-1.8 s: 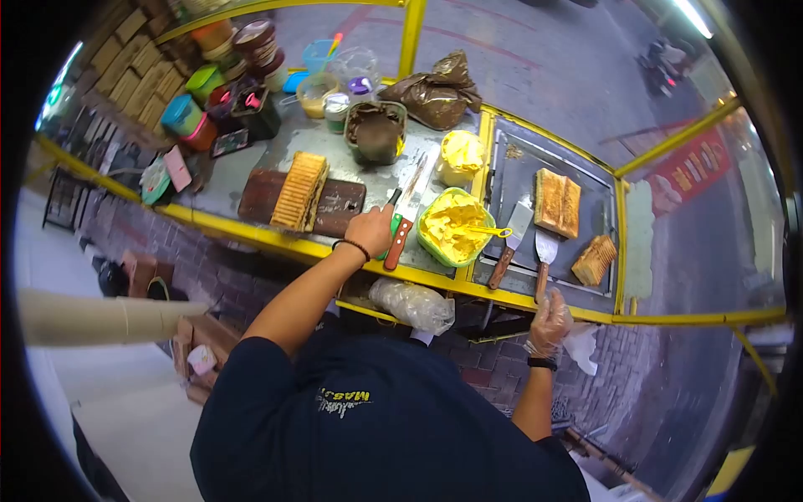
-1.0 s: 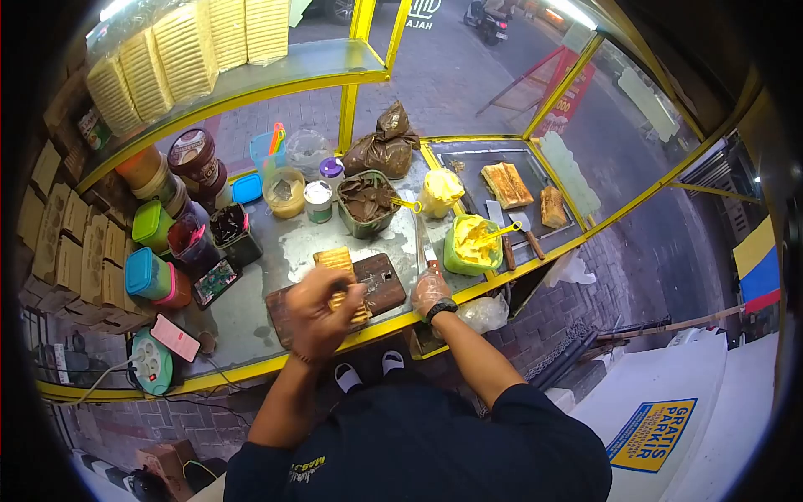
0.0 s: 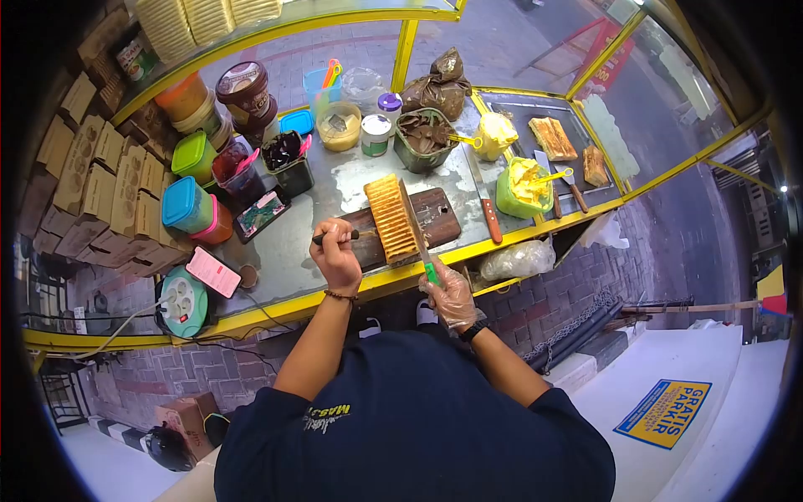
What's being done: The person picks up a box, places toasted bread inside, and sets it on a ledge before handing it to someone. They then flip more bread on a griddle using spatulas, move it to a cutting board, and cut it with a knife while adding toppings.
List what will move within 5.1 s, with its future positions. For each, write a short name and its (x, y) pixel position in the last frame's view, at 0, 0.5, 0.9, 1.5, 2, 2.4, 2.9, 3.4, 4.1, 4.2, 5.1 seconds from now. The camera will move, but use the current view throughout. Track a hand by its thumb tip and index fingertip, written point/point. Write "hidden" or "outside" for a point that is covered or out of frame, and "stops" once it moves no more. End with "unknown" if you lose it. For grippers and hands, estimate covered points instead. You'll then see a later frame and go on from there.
green-handled knife: (418, 235) (388, 240) (381, 245) (398, 258) (406, 256) (408, 259) (411, 254) (463, 248) (483, 221) stops
black-handled fork: (348, 235) (326, 232) (312, 230) (310, 232) (311, 231) (311, 228) (320, 222) (323, 210) (315, 212) (311, 217) (263, 271)
ridged toasted bread loaf: (391, 218) (388, 224) (384, 224) (387, 223) (386, 225) (386, 224) (388, 225) (389, 224) (375, 232) stops
left hand: (334, 226)/(336, 239) (317, 215)/(319, 230) (301, 215)/(302, 230) (304, 219)/(307, 235) (303, 218)/(305, 233) (290, 220)/(295, 233) (306, 210)/(308, 225) (316, 197)/(317, 212) (300, 206)/(304, 220) (296, 212)/(300, 225) (248, 282)/(259, 290)
right hand: (428, 283)/(427, 258) (401, 290)/(406, 262) (397, 294)/(401, 266) (414, 309)/(420, 281) (424, 306)/(427, 284) (428, 306)/(430, 283) (435, 301)/(438, 276) (473, 269)/(476, 245) (444, 199)/(453, 191) (425, 181)/(433, 177) (345, 106)/(348, 107)

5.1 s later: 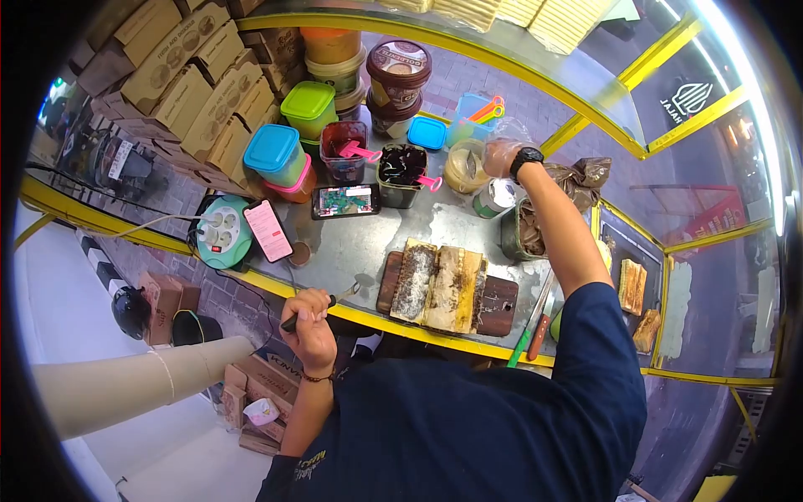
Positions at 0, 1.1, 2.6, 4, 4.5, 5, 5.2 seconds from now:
black-handled fork: (325, 304) (313, 322) (314, 334) (368, 279) (352, 277) (305, 281) (297, 282)
left hand: (305, 308)/(311, 317) (292, 328)/(297, 337) (299, 340)/(304, 350) (385, 274)/(385, 282) (369, 270)/(370, 278) (310, 276)/(321, 284) (300, 276)/(310, 286)
right hand: (487, 159)/(489, 160) (468, 155)/(469, 149) (487, 147)/(488, 148) (423, 269)/(430, 266) (422, 268)/(430, 264) (437, 252)/(443, 246) (423, 262)/(433, 254)

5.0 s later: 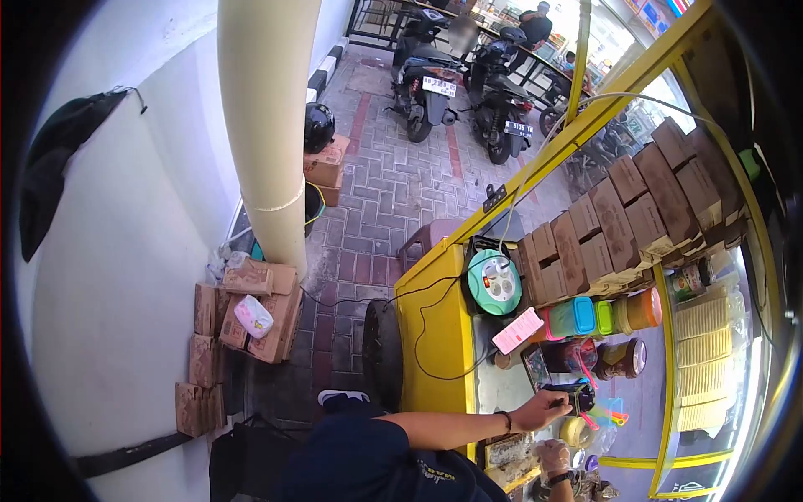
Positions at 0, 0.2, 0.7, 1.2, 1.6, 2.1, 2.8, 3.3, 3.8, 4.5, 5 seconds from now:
black-handled fork: (557, 402) (554, 397) (555, 401) (557, 405) (557, 409) (562, 414) (552, 418) hidden hidden (557, 416) (568, 436)
left hand: (570, 407)/(559, 413) (567, 400)/(556, 407) (591, 407)/(575, 422) (581, 402)/(562, 420) (573, 394)/(559, 412) (573, 401)/(559, 418) (566, 403)/(554, 420) (562, 411)/(546, 430) (568, 398)/(554, 418) (568, 393)/(555, 414) (582, 408)/(564, 427)
right hand: (537, 448)/(539, 448) (536, 446)/(538, 447) (531, 454)/(535, 454) (529, 448)/(534, 450) (538, 449)/(539, 452) (536, 445)/(536, 443) (525, 452)/(525, 454) (522, 463)/(524, 462) (523, 454)/(522, 457) (542, 490)/(539, 487) outside

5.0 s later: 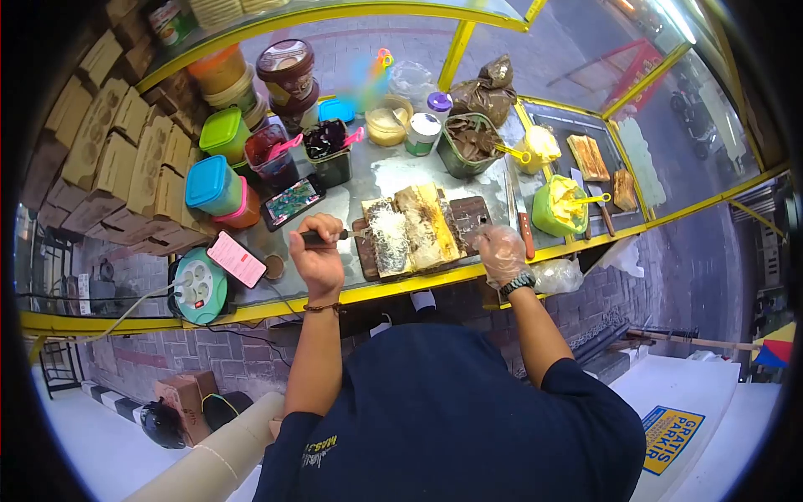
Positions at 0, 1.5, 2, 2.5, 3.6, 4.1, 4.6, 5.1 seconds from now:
green-handled knife: (511, 201) (517, 203) (517, 212) (516, 206) (434, 260) (430, 255) (439, 260) (437, 249)
black-handled fork: (336, 235) (424, 222) (427, 219) (377, 226) (387, 226) (384, 232) (376, 231) (400, 209)
left hand: (285, 231)/(323, 240) (379, 223)/(406, 234) (407, 208)/(423, 227) (324, 223)/(361, 235) (355, 206)/(378, 229) (351, 212)/(375, 232) (344, 209)/(369, 230) (383, 184)/(397, 211)
right hand: (483, 239)/(490, 235) (517, 244)/(519, 237) (514, 245)/(518, 240) (510, 243)/(513, 238) (437, 314)/(447, 291) (433, 313)/(443, 289) (446, 312)/(456, 289) (443, 293)/(444, 291)

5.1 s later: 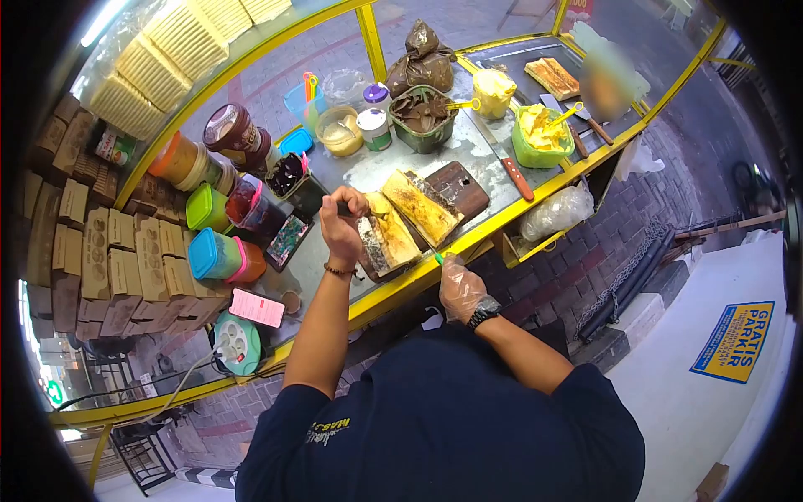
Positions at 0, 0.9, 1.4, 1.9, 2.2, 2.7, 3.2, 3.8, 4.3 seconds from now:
green-handled knife: (417, 230) (406, 222) (426, 231) (434, 242) (421, 234) (418, 232) (405, 225) (401, 225) (423, 243)
black-handled fork: (351, 208) (327, 229) (334, 171) (359, 165) (332, 142) (361, 140) (330, 138) (352, 138) (306, 242)
left hand: (323, 194)/(352, 211) (291, 225)/(324, 232) (310, 152)/(334, 165) (346, 141)/(364, 163) (330, 130)/(348, 148) (352, 121)/(366, 145) (330, 119)/(347, 141) (343, 120)/(358, 144) (279, 229)/(308, 236)
right hand: (444, 269)/(447, 266) (445, 262)/(446, 258) (457, 270)/(458, 263) (461, 279)/(466, 269) (452, 269)/(454, 261) (449, 263)/(449, 243) (439, 248)/(443, 247) (427, 254)/(428, 248) (448, 276)/(441, 274)

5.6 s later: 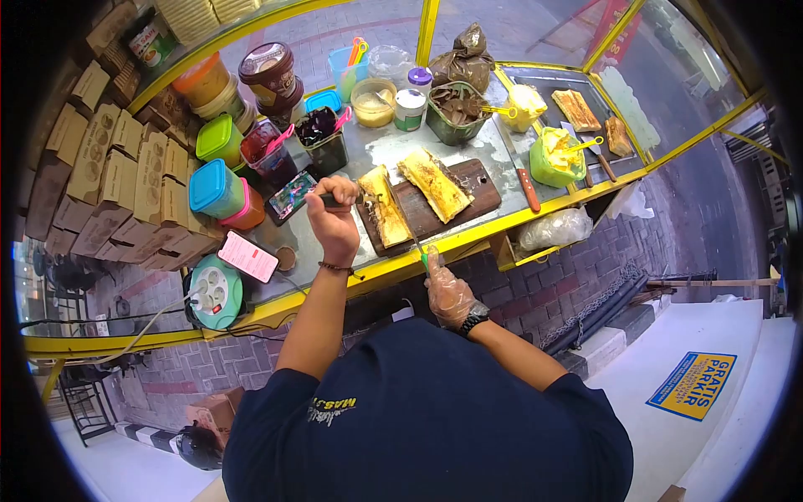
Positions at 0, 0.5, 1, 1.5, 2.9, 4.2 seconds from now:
green-handled knife: (413, 235) (456, 216) (476, 192) (489, 201) (463, 236) (443, 239)
black-handled fork: (344, 200) (368, 189) (423, 171) (434, 156) (398, 193) (312, 236)
ridged toasted bread loaf: (408, 197) (411, 197) (411, 197) (411, 197) (411, 201) (380, 210)
left hand: (298, 198)/(336, 203) (323, 189)/(360, 194) (383, 160)/(411, 173) (393, 147)/(420, 162) (369, 173)/(398, 190) (284, 246)/(324, 237)
right hand: (431, 284)/(434, 255) (481, 258)/(480, 235) (516, 230)/(508, 221) (517, 237)/(512, 231) (479, 259)/(473, 260) (463, 275)/(458, 252)

